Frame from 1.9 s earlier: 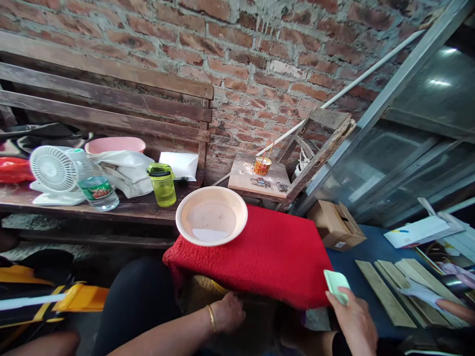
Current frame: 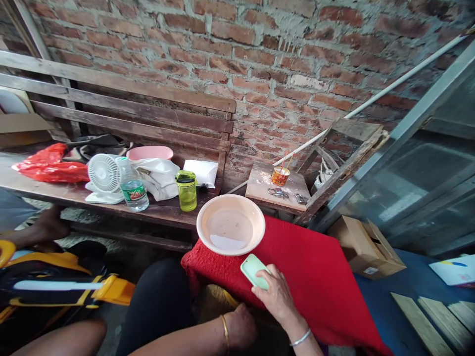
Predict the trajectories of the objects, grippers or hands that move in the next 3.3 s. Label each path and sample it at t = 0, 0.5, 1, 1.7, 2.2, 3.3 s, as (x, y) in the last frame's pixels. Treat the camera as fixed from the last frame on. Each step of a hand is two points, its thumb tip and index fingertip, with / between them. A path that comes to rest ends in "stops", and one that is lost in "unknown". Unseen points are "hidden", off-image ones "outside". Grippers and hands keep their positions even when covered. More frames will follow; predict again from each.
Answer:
light green scrub brush: (256, 272) (329, 284) (324, 274) (275, 260) (357, 274) (338, 255)
right hand: (257, 286)/(255, 278) (325, 291)/(327, 290) (320, 282)/(322, 278) (275, 273)/(275, 265) (354, 279)/(356, 280) (335, 262)/(336, 259)

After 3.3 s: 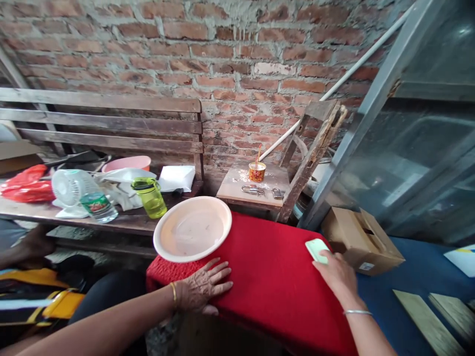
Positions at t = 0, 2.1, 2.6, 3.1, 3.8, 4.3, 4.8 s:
light green scrub brush: (319, 251) (341, 263) (342, 271) (344, 279) (346, 275) (332, 257) (352, 272)
right hand: (316, 260)/(318, 256) (338, 254)/(337, 258) unknown

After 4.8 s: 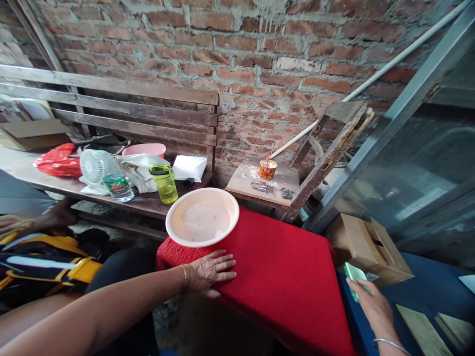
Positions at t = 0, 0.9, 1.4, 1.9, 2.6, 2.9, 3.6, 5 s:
light green scrub brush: (356, 281) (342, 267) (319, 251) (298, 236) hidden hidden (350, 283) (302, 295)
right hand: (351, 275)/(355, 282) (338, 265)/(341, 269) unknown

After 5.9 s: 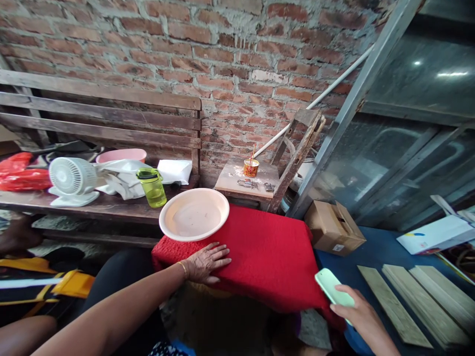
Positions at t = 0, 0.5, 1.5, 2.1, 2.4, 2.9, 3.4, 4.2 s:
light green scrub brush: (335, 292) (301, 265) (219, 265) (222, 255) (306, 280) (254, 277) (222, 261) (228, 253)
left hand: (217, 283)/(230, 261) (221, 282)/(232, 262) (202, 239)/(203, 238) (203, 239)/(203, 239) (203, 240)/(203, 239) (201, 240)/(205, 235) (202, 239)/(204, 236) (211, 258)/(220, 251)
right hand: (338, 302)/(334, 291) (299, 272)/(302, 267) (224, 276)/(222, 267) (222, 266)/(224, 258) (297, 278)/(305, 280) (254, 293)/(255, 283) (223, 275)/(225, 266) (230, 264)/(230, 256)

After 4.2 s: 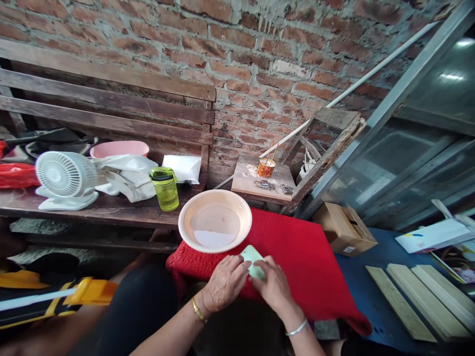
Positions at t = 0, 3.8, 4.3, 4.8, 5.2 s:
light green scrub brush: (253, 262) hidden (360, 296) (355, 294) (319, 278)
left hand: (244, 271)/(253, 264) (255, 212)/(253, 221) (329, 254)/(325, 261) (297, 202)/(293, 210) (262, 265)/(263, 250)

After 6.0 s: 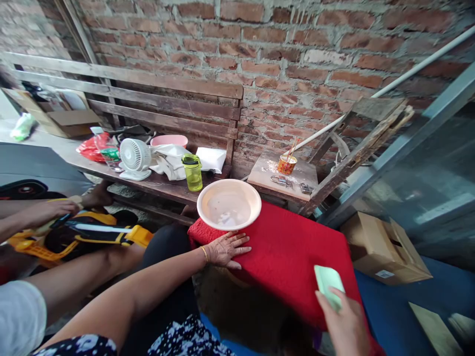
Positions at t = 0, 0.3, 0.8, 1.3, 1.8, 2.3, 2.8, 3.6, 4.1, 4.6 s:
light green scrub brush: (330, 287) (306, 286) (264, 256) (339, 270) (331, 262) (266, 236) (335, 254) (302, 236) (285, 226) (322, 238)
right hand: (322, 292)/(327, 291) (302, 298)/(304, 290) (263, 265)/(263, 258) (330, 271)/(336, 276) (327, 264)/(330, 268) (265, 242)/(265, 238) (330, 255)/(333, 259) unknown

